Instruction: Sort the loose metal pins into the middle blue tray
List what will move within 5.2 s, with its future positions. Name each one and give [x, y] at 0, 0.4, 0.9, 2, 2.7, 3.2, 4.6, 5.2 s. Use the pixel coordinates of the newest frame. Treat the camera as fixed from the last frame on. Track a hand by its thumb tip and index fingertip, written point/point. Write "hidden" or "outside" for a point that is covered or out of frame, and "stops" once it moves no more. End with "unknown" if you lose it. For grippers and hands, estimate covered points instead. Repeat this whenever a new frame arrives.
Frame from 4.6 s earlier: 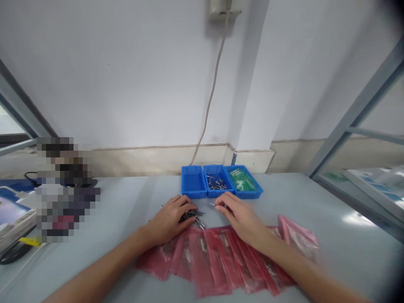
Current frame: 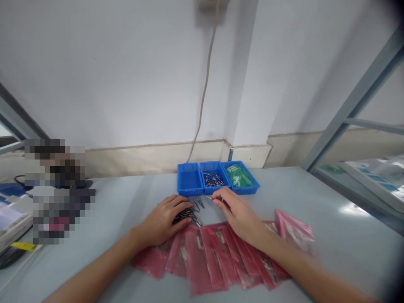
right hand: [217, 198]/[213, 202] [217, 198]/[214, 204] [218, 197]/[216, 203] [217, 198]/[214, 204] [216, 200]/[214, 205] [216, 199]/[213, 205] [210, 208]/[199, 205] [210, 210]/[201, 210]

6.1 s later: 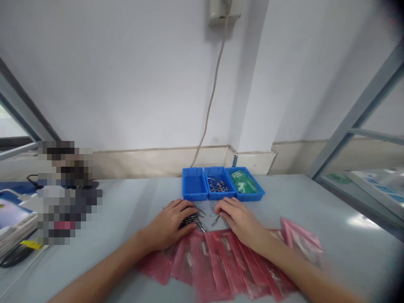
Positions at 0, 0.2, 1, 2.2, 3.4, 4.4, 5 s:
silver metal pin: [217, 214] [216, 213] [215, 210] [216, 209] [215, 201] [214, 206] [214, 206]
silver metal pin: [215, 221] [214, 222] hidden hidden [214, 208] stops
right hand: [222, 210]/[218, 215] [222, 209]/[217, 215] [224, 208]/[215, 211] [225, 205]/[215, 210] [221, 202]/[219, 206] stops

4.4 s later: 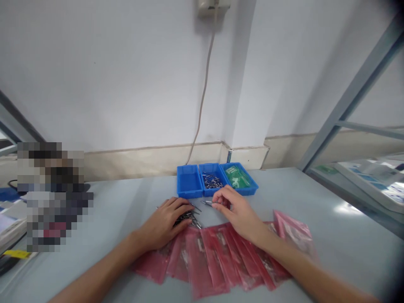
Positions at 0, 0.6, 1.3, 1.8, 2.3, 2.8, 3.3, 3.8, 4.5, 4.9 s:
silver metal pin: [210, 202] [209, 203] [209, 203] [211, 201] [216, 191] [210, 201] [211, 202] [209, 199] hidden hidden
right hand: [216, 202]/[215, 204] [216, 202]/[215, 205] [215, 202]/[214, 205] [215, 200]/[215, 203] [219, 192]/[216, 199] [217, 201]/[218, 205] [215, 201]/[215, 204] [215, 200]/[213, 204] [220, 187]/[213, 186] [213, 209]/[204, 207]

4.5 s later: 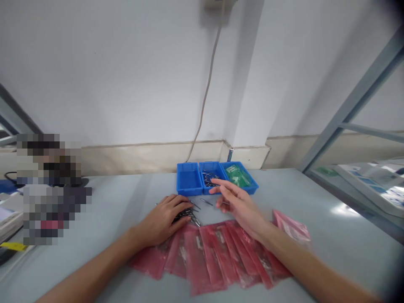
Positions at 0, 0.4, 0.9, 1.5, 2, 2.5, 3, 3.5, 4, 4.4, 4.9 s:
silver metal pin: [209, 203] [207, 203] [207, 209] [206, 205] [206, 202] [209, 197] [209, 196] [209, 195] [210, 194] [215, 194] [215, 193]
right hand: [220, 185]/[212, 183] [212, 207]/[203, 205] [214, 204]/[213, 211] [219, 203]/[215, 209] [219, 202]/[209, 205] [219, 195]/[212, 200] [218, 194]/[214, 200] [218, 194]/[213, 199] [218, 193]/[214, 198] stops

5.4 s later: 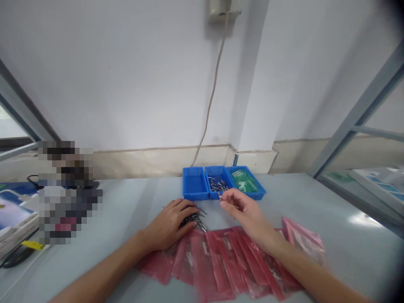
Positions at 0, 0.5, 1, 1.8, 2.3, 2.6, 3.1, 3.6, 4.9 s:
silver metal pin: hidden hidden [202, 218] [211, 216] [212, 213] [212, 213] [214, 207] [215, 210] [221, 200]
right hand: [220, 199]/[222, 203] [224, 191]/[230, 206] [207, 233]/[196, 229] [218, 214]/[212, 217] [220, 211]/[211, 213] [220, 211]/[213, 214] [220, 209]/[211, 204] [217, 206]/[211, 206] [220, 202]/[217, 206]

